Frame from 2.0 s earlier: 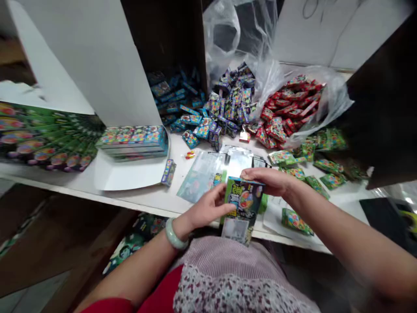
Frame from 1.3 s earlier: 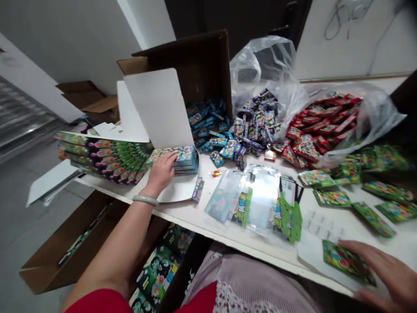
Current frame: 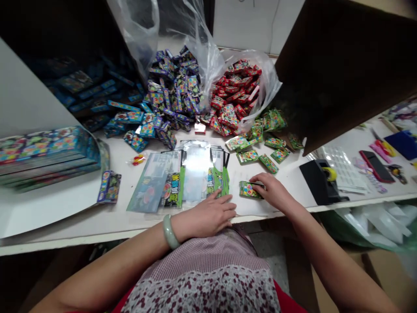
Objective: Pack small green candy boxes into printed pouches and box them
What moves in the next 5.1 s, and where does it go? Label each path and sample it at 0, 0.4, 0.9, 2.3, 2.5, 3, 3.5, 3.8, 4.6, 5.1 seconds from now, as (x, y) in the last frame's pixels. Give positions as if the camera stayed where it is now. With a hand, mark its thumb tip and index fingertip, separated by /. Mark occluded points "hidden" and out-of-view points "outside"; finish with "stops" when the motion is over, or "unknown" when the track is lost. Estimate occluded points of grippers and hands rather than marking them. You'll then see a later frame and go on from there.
printed black-green candy pouch: (151, 183) (151, 183) (156, 189) (189, 187) (181, 193) (173, 196) (171, 179) (166, 180) (172, 189) (184, 213)
left hand: (234, 226)/(241, 221) (158, 188)/(149, 173) (165, 199)/(151, 181) (184, 189)/(180, 170) (169, 179)/(171, 176) (164, 184)/(171, 183) (162, 178)/(169, 168) (158, 171)/(165, 166) (162, 191)/(166, 179) (177, 187)/(173, 162)
right hand: (255, 186)/(251, 185) (205, 184)/(202, 184) (162, 180)/(159, 164) (202, 174)/(202, 175) (201, 176)/(200, 173) (187, 177)/(189, 176) (183, 168)/(180, 167) (177, 186)/(180, 174) (183, 202)/(190, 197) (204, 179)/(210, 159)

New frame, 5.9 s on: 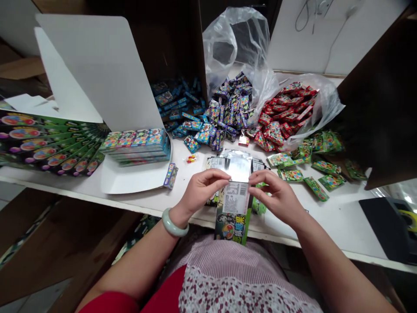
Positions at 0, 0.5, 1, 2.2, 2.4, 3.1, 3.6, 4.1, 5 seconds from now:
printed black-green candy pouch: (234, 212) (234, 217) (232, 216) (227, 211) (235, 212) (236, 213) (205, 177) (211, 180) (211, 180)
small green candy box: (317, 189) (317, 189) (317, 189) (317, 189) (317, 189) (317, 189) (323, 184) (327, 182) (248, 183)
left hand: (229, 182)/(230, 181) (226, 181)/(227, 185) (227, 189)/(228, 187) (234, 182)/(234, 180) (240, 184)/(238, 182) (240, 186)/(235, 184) (201, 153)/(199, 149) (205, 172)/(200, 167) (246, 193)/(241, 183)
right hand: (250, 188)/(251, 188) (245, 187)/(245, 190) (250, 193)/(246, 190) (306, 191)/(307, 197) (273, 182)/(274, 187) (238, 180)/(242, 182) (312, 174)/(309, 173) (317, 190)/(327, 179) (254, 183)/(256, 171)

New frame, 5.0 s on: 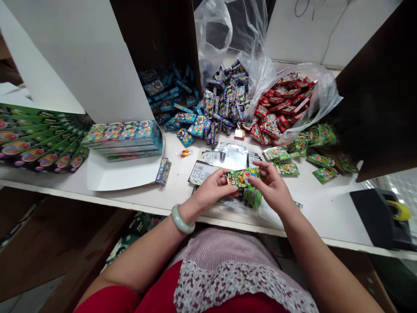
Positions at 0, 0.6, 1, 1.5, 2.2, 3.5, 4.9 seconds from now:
printed black-green candy pouch: (207, 175) (207, 175) (207, 175) (224, 179) (219, 181) (223, 183) (223, 190)
small green candy box: (243, 178) (238, 187) (242, 176) (274, 179) (251, 182) (259, 174) (260, 189)
left hand: (241, 188)/(236, 177) (235, 181)/(235, 178) (239, 177)/(234, 172) (224, 193)/(234, 165) (223, 200)/(228, 165) (223, 207)/(231, 169) (223, 212)/(233, 173)
right hand: (249, 177)/(252, 165) (256, 194)/(251, 196) (237, 191)/(246, 164) (274, 196)/(275, 170) (259, 201)/(249, 173) (266, 190)/(256, 168) (271, 203)/(253, 184)

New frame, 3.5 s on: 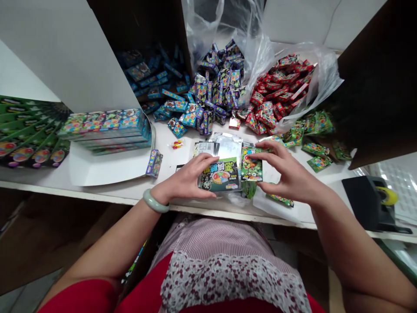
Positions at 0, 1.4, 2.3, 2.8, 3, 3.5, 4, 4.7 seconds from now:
printed black-green candy pouch: (217, 175) (217, 182) (217, 170) (200, 154) (202, 153) (198, 147) (199, 148) (208, 157)
small green candy box: (252, 164) (253, 180) (240, 173) hidden hidden hidden hidden hidden
small red candy box: hidden hidden hidden (266, 113) (268, 116) (239, 130) (234, 150) (236, 153)
left hand: (216, 199)/(223, 160) (216, 204)/(226, 164) (215, 191)/(218, 156) (197, 172)/(197, 143) (197, 171)/(199, 143) (199, 166)/(195, 137) (200, 168)/(196, 140) (204, 182)/(209, 146)
right hand: (260, 181)/(249, 158) (264, 194)/(246, 175) (238, 167)/(232, 168) (260, 114)/(259, 110) (261, 118)/(268, 115) (244, 135)/(241, 132) (232, 157)/(238, 140) (244, 164)/(226, 146)

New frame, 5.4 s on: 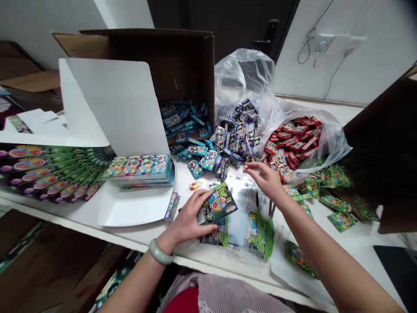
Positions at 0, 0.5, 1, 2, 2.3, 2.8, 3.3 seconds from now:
printed black-green candy pouch: (217, 204) (213, 205) (213, 203) (227, 212) (231, 208) (212, 216) (204, 211)
small purple candy box: hidden (244, 161) (251, 188) (255, 211) hidden hidden hidden
small blue candy box: (210, 161) (210, 161) (210, 161) (210, 161) (210, 161) (209, 161) (210, 149)
left hand: (216, 226)/(216, 192) (212, 225)/(211, 194) (212, 220)/(211, 191) (219, 232)/(226, 198) (223, 231)/(227, 196) (212, 245)/(209, 201) (204, 237)/(199, 197)
right hand: (247, 171)/(243, 168) (248, 157)/(247, 157) (258, 194)/(264, 196) (260, 222)/(242, 200) (249, 225)/(241, 186) (216, 165)/(216, 159) (214, 151)/(216, 149)

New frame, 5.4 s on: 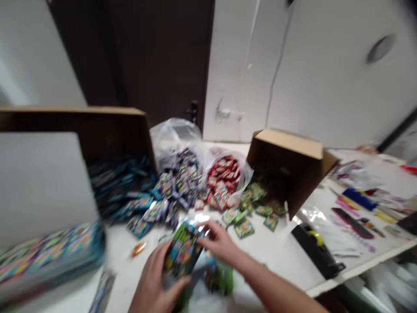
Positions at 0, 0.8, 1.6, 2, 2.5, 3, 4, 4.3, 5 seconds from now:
printed black-green candy pouch: (182, 252) (196, 310) (197, 311) (193, 308) (191, 307) (192, 308) (198, 295) (200, 292) (195, 302)
left hand: (179, 268)/(171, 240) (188, 298)/(185, 263) (185, 287)/(185, 269) (179, 267)/(180, 268) (181, 259)/(180, 264) (184, 275)/(186, 271) (186, 258)/(185, 254) (188, 256)/(188, 253) (192, 262)/(189, 262)
right hand: (195, 246)/(192, 232) (201, 267)/(196, 265) (207, 261)/(207, 266) (203, 254)/(204, 250) (195, 256)/(199, 257) (204, 266)/(203, 266) (251, 248)/(251, 249) (255, 248)/(257, 253) (192, 256)/(197, 257)

